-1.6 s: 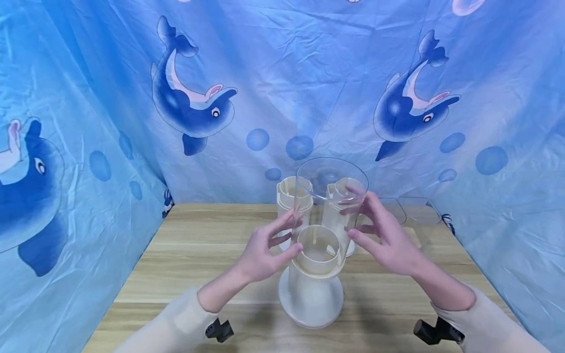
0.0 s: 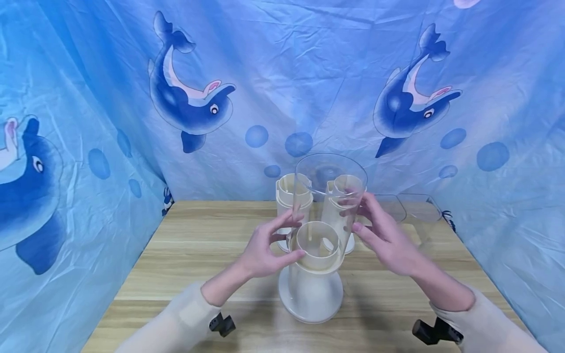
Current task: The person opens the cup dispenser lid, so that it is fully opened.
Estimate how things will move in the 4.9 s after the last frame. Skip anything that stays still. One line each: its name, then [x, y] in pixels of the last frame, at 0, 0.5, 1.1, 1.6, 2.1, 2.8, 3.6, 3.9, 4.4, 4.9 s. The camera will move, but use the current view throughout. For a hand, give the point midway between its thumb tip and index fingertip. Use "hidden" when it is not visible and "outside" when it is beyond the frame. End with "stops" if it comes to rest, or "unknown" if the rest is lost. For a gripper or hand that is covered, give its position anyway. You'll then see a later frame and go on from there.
clear plastic cylindrical dispenser lid: [324, 210] [324, 210] [323, 209] [324, 209] [323, 210] [324, 209] [324, 206] [327, 206] [330, 200] [411, 171]
left hand: [296, 231] [297, 234] [299, 236] [302, 241] [303, 248] [302, 255] stops
right hand: [343, 211] [350, 207] [343, 207] [348, 212] [344, 202] [330, 210] [331, 203] [334, 206] [338, 195] [408, 161]

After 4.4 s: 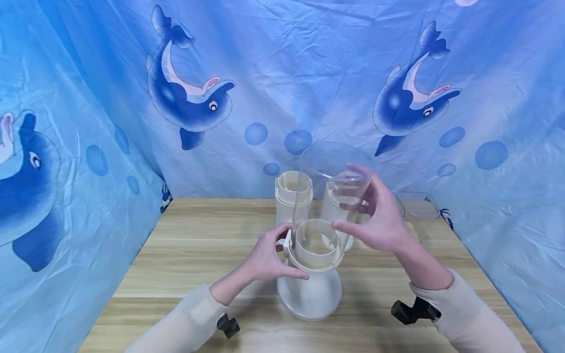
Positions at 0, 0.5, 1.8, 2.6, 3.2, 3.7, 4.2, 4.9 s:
clear plastic cylindrical dispenser lid: [330, 198] [411, 170] [495, 179] [470, 196] [456, 210] [448, 213] stops
left hand: [300, 255] [301, 252] [308, 240] [309, 240] [310, 240] stops
right hand: [338, 193] [409, 160] [514, 154] [491, 183] [472, 196] [461, 203] [461, 209] [459, 193]

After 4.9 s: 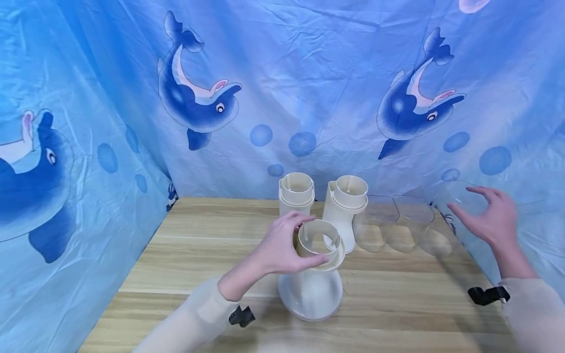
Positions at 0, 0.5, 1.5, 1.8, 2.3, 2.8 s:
cream plastic dispenser base with round foot: [314, 271] [314, 272] [298, 275] [298, 275] [293, 273] [271, 260]
left hand: [316, 239] [316, 241] [305, 244] [305, 242] [296, 244] [273, 228]

